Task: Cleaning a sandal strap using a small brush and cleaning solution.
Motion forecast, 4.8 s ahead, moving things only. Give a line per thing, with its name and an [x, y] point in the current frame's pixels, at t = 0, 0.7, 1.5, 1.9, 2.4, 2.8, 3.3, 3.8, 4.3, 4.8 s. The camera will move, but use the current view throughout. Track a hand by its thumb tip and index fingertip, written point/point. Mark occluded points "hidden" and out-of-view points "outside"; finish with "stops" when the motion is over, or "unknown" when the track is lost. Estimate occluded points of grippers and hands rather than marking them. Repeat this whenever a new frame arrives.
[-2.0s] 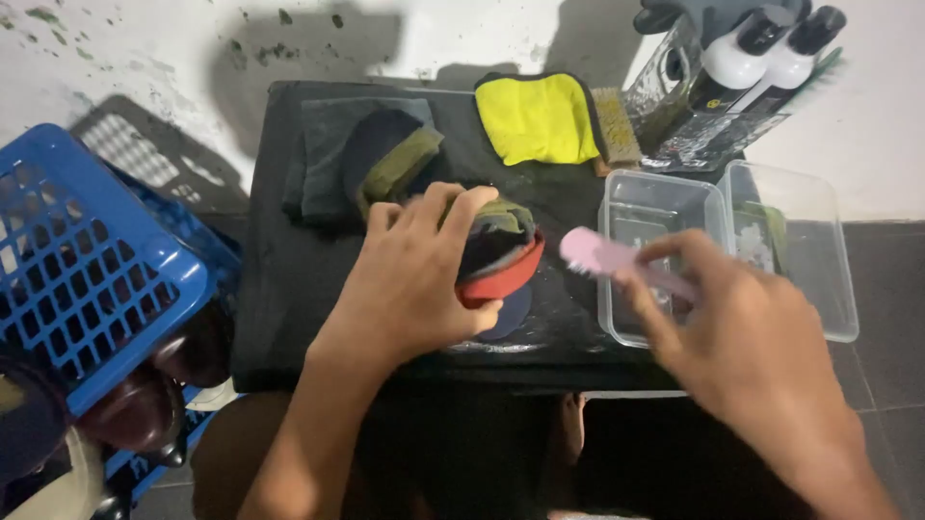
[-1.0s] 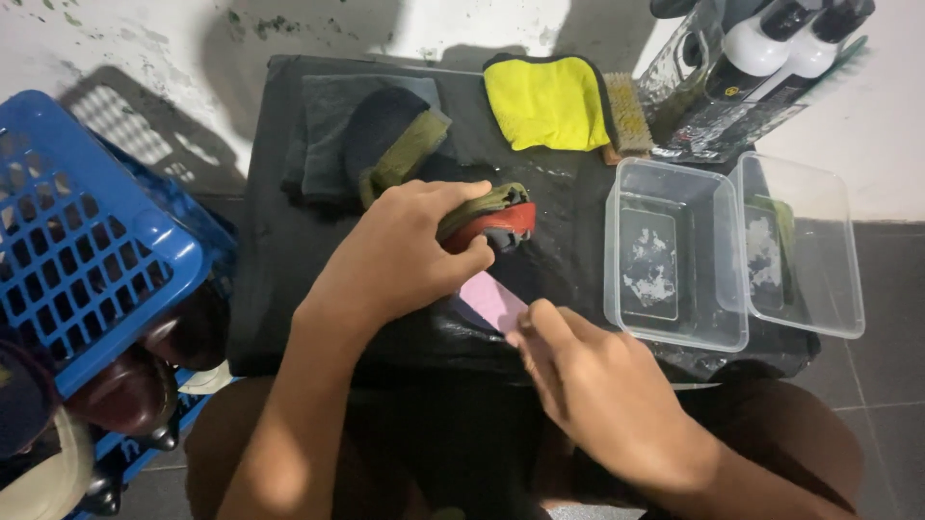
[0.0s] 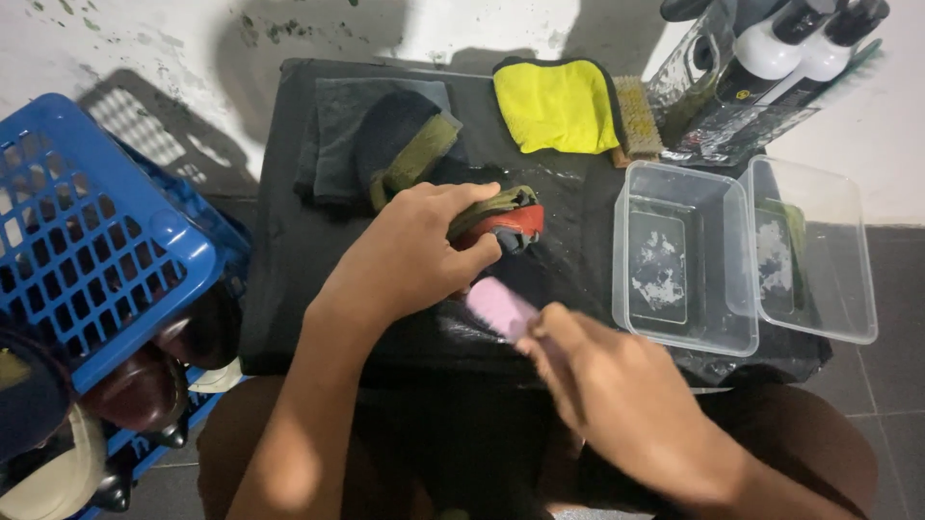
small pink brush: [515, 319] [529, 307] [535, 305] [533, 308] [541, 302] [529, 314] [517, 323] [504, 343] [517, 323] [523, 321]
left hand: [489, 242]/[496, 186] [491, 248]/[497, 187] [494, 250]/[498, 190] [497, 252]/[502, 189] stops
right hand: [526, 352]/[549, 350] [541, 341]/[563, 335] [549, 347]/[568, 341] [538, 350]/[562, 343] [548, 337]/[572, 337] [538, 358]/[554, 353] [530, 370]/[549, 358] [509, 386]/[535, 372] [524, 369]/[548, 358] [530, 363]/[552, 350]

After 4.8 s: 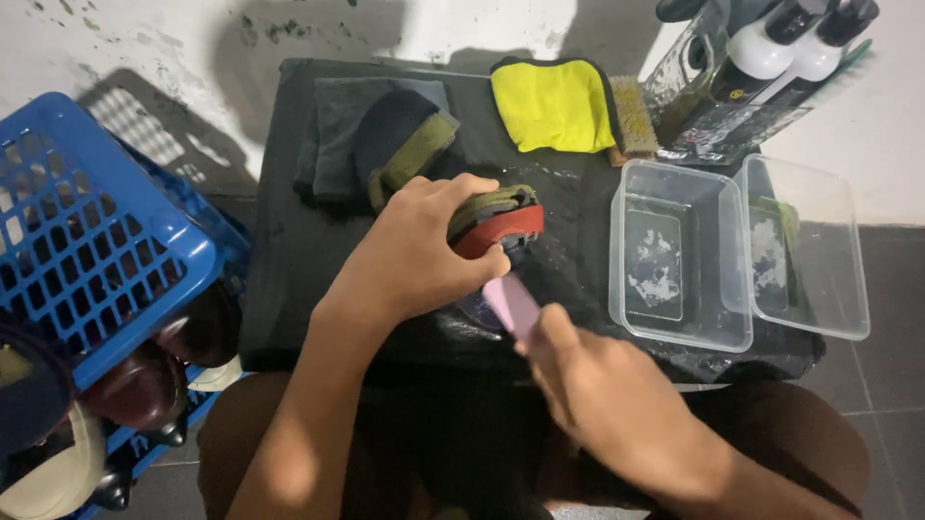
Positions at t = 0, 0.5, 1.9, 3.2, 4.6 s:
small pink brush: [522, 318] [511, 339] [528, 323] [517, 343] [519, 345]
right hand: [529, 359]/[550, 346] [517, 387]/[537, 365] [538, 372]/[552, 351] [528, 395]/[547, 378] [528, 393]/[552, 377]

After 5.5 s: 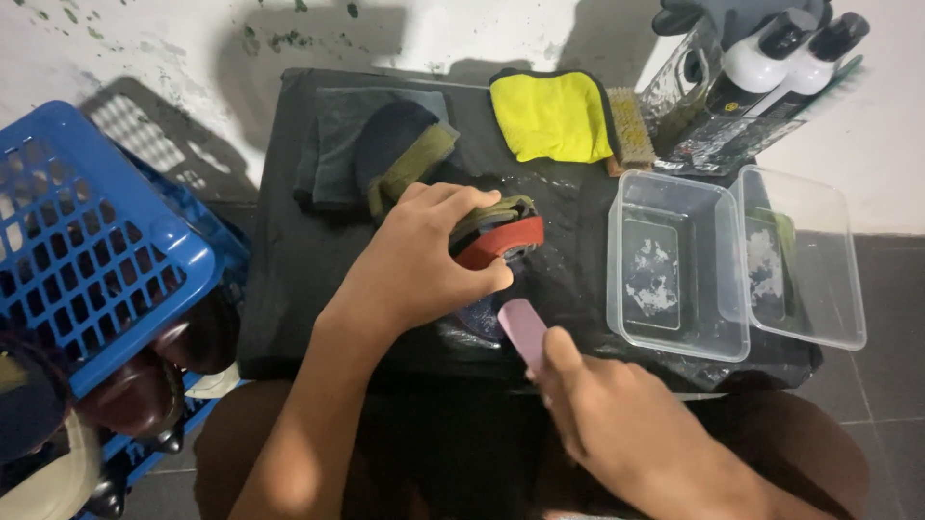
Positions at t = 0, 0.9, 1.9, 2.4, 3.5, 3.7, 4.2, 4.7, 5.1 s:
small pink brush: [530, 342] [532, 341] [528, 334] [528, 320] [503, 335] [512, 325] [505, 333] [502, 312] [521, 290]
right hand: [543, 391]/[557, 371] [544, 393]/[561, 367] [542, 389]/[548, 364] [541, 362]/[549, 355] [511, 383]/[533, 375] [519, 371]/[541, 365] [516, 380]/[530, 368] [515, 352]/[513, 331] [530, 325]/[532, 316]

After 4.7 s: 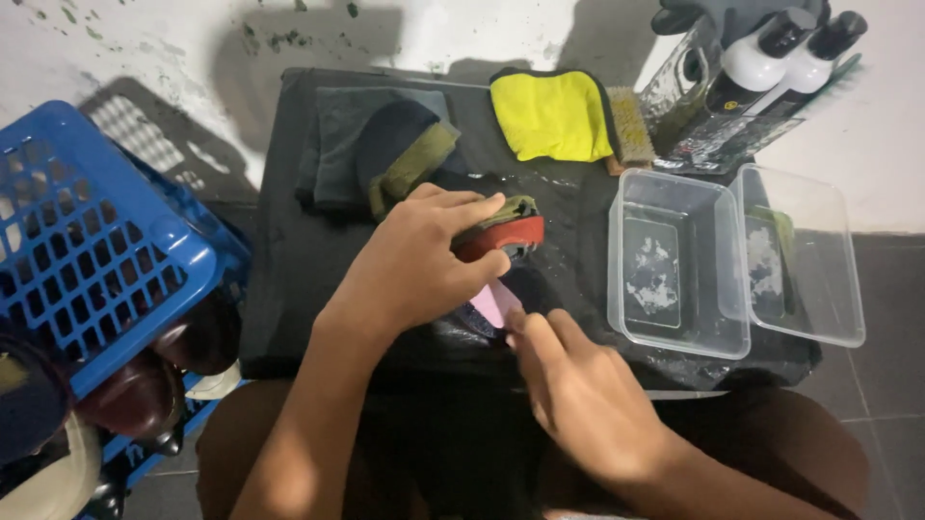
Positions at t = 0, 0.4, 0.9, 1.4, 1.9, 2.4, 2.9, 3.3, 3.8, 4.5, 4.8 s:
small pink brush: [504, 309] [523, 288] [505, 302] [505, 308] [523, 285] [522, 287] [502, 304] [523, 279] [504, 306] [520, 288] [521, 287]
right hand: [517, 350]/[515, 329] [532, 323]/[534, 313] [524, 335]/[517, 332] [519, 346]/[518, 338] [538, 325]/[531, 313] [530, 323]/[538, 323] [517, 340]/[504, 321] [530, 313]/[525, 291] [515, 339]/[497, 296] [527, 324]/[525, 310] [527, 325]/[533, 318]

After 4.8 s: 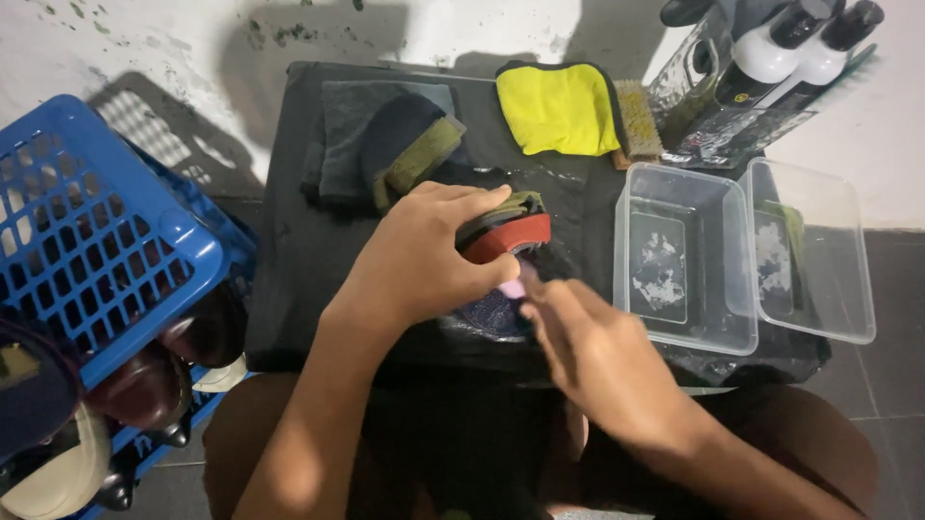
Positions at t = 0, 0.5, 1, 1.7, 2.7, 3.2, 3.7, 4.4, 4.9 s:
small pink brush: [523, 282] [506, 310] [517, 285] [518, 282] [504, 294] [530, 278] [515, 324] [508, 330] [534, 310]
left hand: [509, 259]/[510, 189] [506, 271]/[510, 188] [496, 252]/[506, 189] [500, 249]/[505, 188] [498, 250]/[504, 193] [500, 245]/[506, 189] [499, 251]/[504, 191] [496, 241]/[503, 192] [499, 243]/[503, 191]
right hand: [529, 319]/[535, 313] [513, 340]/[512, 325] [527, 326]/[514, 276] [537, 317]/[520, 297] [523, 336]/[501, 279] [541, 317]/[536, 294] [519, 353]/[541, 358] [510, 362]/[533, 364] [538, 340]/[551, 341]

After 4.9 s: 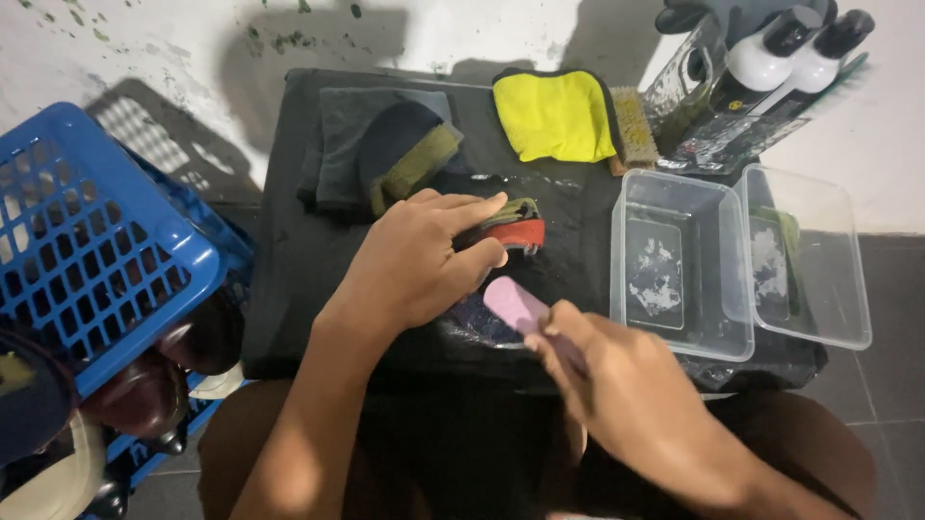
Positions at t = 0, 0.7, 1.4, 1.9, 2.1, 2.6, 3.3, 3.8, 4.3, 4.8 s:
small pink brush: [532, 316] [535, 346] [560, 319] [540, 345] [542, 342] [567, 318] [546, 348] [553, 328] [561, 314] [559, 311]
right hand: [536, 346]/[549, 347] [544, 374]/[562, 381] [568, 348]/[593, 349] [549, 380]/[558, 371] [563, 378]/[556, 371] [575, 346]/[603, 351] [554, 369]/[576, 391] [575, 359]/[569, 356] [575, 342]/[588, 354] [571, 343]/[583, 345]

